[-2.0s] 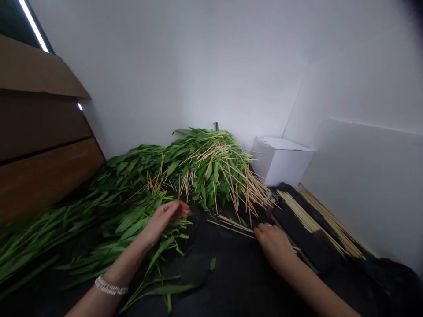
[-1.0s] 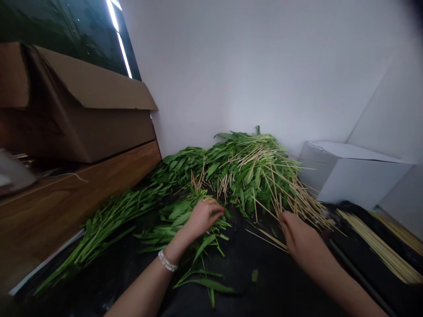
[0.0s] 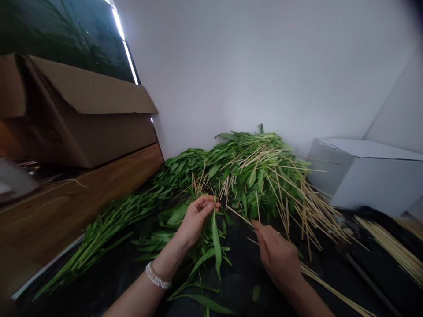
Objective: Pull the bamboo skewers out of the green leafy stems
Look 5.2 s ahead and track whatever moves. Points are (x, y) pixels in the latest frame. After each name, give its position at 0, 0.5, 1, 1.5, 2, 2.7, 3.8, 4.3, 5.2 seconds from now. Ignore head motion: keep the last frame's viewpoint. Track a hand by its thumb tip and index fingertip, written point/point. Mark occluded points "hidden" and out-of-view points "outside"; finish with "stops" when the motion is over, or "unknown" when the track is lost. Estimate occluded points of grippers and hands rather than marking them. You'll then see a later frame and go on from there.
bamboo skewer: (251, 225) (246, 225) (246, 226) (246, 227) (246, 227) (246, 227) (245, 233) (251, 226) (259, 219)
green leafy stem: (216, 236) (218, 238) (215, 238) (213, 239) (213, 240) (213, 241) (214, 247) (227, 236) (230, 241)
left hand: (215, 203)/(214, 199) (222, 210)/(221, 204) (223, 209)/(223, 207) (223, 210)/(224, 208) (223, 210)/(224, 209) (224, 212)/(223, 210) (227, 217)/(225, 217) (228, 218)/(232, 217) (222, 240)/(224, 236)
right hand: (258, 234)/(252, 222) (257, 237)/(247, 222) (257, 236)/(248, 222) (257, 237)/(247, 222) (257, 237)/(247, 223) (257, 237)/(247, 224) (252, 242)/(245, 233) (258, 235)/(251, 228) (266, 230)/(260, 225)

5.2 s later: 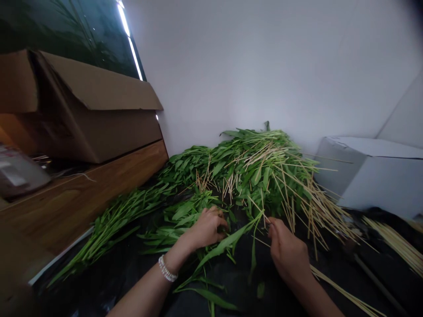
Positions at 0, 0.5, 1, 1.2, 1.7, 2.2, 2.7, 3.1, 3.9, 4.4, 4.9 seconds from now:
bamboo skewer: (264, 217) (263, 219) (251, 225) (250, 224) (250, 224) (250, 227) (249, 230) (273, 213) (270, 215) (264, 218) (249, 227)
green leafy stem: (235, 237) (237, 233) (235, 241) (235, 241) (235, 242) (235, 243) (235, 247) (249, 229) (243, 229) (241, 229) (235, 242)
green leafy stem: (222, 233) (215, 221) (220, 221) (221, 222) (221, 223) (222, 226) (226, 236) (247, 225) (243, 223) (241, 224) (226, 235)
green leafy stem: hidden hidden hidden hidden hidden hidden hidden hidden (207, 237) (206, 221) (216, 221)
left hand: (226, 236)/(228, 233) (221, 201)/(224, 202) (226, 206)/(226, 202) (227, 207)/(227, 203) (227, 208)/(228, 204) (229, 210)/(229, 205) (237, 222)/(237, 220) (218, 199)/(222, 203) (207, 238)/(211, 234) (218, 204)/(220, 203) (223, 208)/(224, 203)
right hand: (271, 228)/(266, 222) (269, 229)/(262, 222) (260, 235)/(251, 225) (260, 235)/(251, 224) (260, 235)/(251, 224) (259, 236)/(250, 226) (257, 239)/(246, 228) (279, 226)/(272, 219) (276, 226)/(269, 221) (270, 229)/(264, 223) (258, 236)/(249, 229)

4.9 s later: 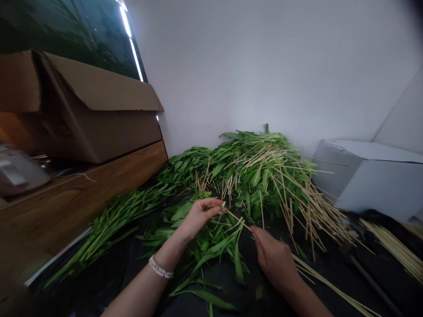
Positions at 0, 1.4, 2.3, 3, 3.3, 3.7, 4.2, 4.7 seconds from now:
bamboo skewer: (249, 228) (248, 230) (247, 233) (269, 220) (266, 221) (255, 228) (249, 228) (248, 229)
green leafy stem: (234, 243) (234, 244) (232, 246) (242, 233) (241, 232) (236, 243) (234, 246) (233, 247)
green leafy stem: (215, 222) (219, 224) (219, 232) (240, 227) (239, 227) (228, 232) hidden hidden
green leafy stem: hidden hidden hidden hidden (210, 234) (206, 216) (217, 223) (216, 224)
left hand: (223, 209)/(224, 204) (228, 214)/(226, 209) (234, 221)/(233, 222) (215, 228)/(218, 227) (212, 233)/(218, 233) (214, 200)/(216, 196) (226, 212)/(231, 210) (226, 214)/(226, 209)
right hand: (257, 237)/(249, 230) (256, 238)/(247, 231) (255, 242)/(245, 233) (273, 230)/(268, 227) (271, 230)/(265, 226) (261, 235)/(255, 230) (256, 237)/(249, 229) (256, 238)/(248, 230)

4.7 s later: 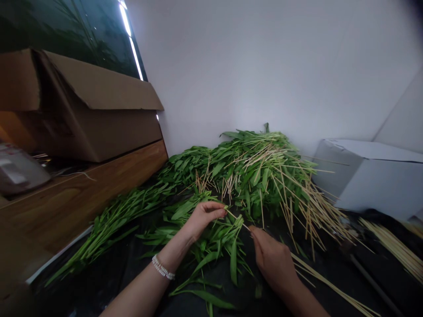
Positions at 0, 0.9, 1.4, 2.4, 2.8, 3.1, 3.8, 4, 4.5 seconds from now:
bamboo skewer: (248, 228) (247, 229) (248, 230) (268, 218) (272, 216) (272, 217) (271, 215) (270, 215) (268, 218)
green leafy stem: (233, 246) (233, 246) (233, 247) (250, 229) stops
green leafy stem: (216, 223) (216, 222) (216, 224) (234, 219) (238, 216) (237, 213) (236, 212) (236, 212) hidden
green leafy stem: hidden hidden hidden hidden hidden hidden (207, 230) (212, 225) (215, 217)
left hand: (226, 213)/(226, 208) (226, 211)/(224, 207) (227, 214)/(224, 210) (217, 212)/(216, 216) (207, 237)/(214, 233) (212, 212)/(216, 209) (208, 230)/(209, 228) (212, 219)/(214, 217) (213, 201)/(214, 200)
right hand: (256, 237)/(248, 229) (256, 237)/(247, 230) (255, 239)/(247, 230) (274, 228)/(268, 223) (277, 227)/(272, 221) (276, 226)/(271, 221) (276, 225)/(270, 222) (275, 226)/(269, 222) (272, 227)/(267, 221)

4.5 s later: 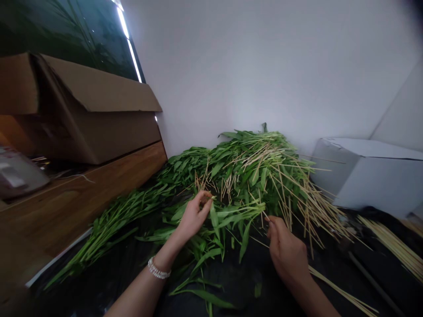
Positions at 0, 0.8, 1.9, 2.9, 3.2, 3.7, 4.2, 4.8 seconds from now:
bamboo skewer: (266, 217) (249, 226) (246, 229) (245, 231) (245, 232) (261, 220) (270, 216) (250, 226)
green leafy stem: (247, 227) (235, 238) (234, 240) (233, 242) (233, 242) (244, 230) (250, 229) (236, 243)
green leafy stem: (214, 217) (217, 220) (219, 224) (217, 227) (218, 228) (232, 220) (240, 214) hidden
left hand: (212, 201)/(213, 200) (221, 206)/(223, 202) (228, 212)/(229, 206) (225, 215)/(224, 212) (226, 215)/(225, 214) (219, 204)/(221, 202) (221, 218)/(228, 216) (223, 207)/(224, 202)
right hand: (271, 226)/(265, 221) (256, 236)/(248, 227) (254, 238)/(245, 234) (253, 241)/(243, 233) (253, 241)/(244, 234) (266, 230)/(260, 226) (275, 226)/(269, 223) (258, 234)/(251, 232)

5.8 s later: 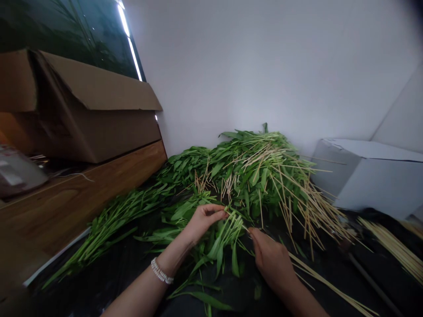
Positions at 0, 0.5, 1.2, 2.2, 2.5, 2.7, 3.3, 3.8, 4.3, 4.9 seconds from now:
bamboo skewer: (247, 230) (246, 232) (246, 232) (246, 203) (261, 186) (237, 207) hidden hidden hidden hidden
green leafy stem: (234, 246) (233, 248) (233, 248) (219, 215) (232, 181) (205, 201) hidden hidden hidden hidden
green leafy stem: (218, 227) (217, 230) (218, 232) (208, 203) (216, 165) (196, 198) hidden hidden hidden hidden
green leafy stem: hidden hidden hidden hidden hidden hidden (220, 231) (204, 213) (217, 228) (222, 233)
left hand: (227, 213)/(227, 210) (227, 215)/(225, 214) (230, 218)/(228, 218) (225, 215)/(221, 209) (229, 219)/(226, 215) (228, 219)/(225, 216) (226, 213)/(223, 215) (202, 192)/(204, 193) (213, 203)/(216, 202) (225, 213)/(228, 210)
right hand: (255, 238)/(247, 236) (253, 240)/(245, 237) (255, 241)/(246, 235) (272, 222)/(266, 220) (275, 215)/(266, 212) (263, 222)/(255, 226) (254, 158)/(252, 159) (214, 224)/(208, 226) (220, 216)/(218, 218) (258, 224)/(254, 221)

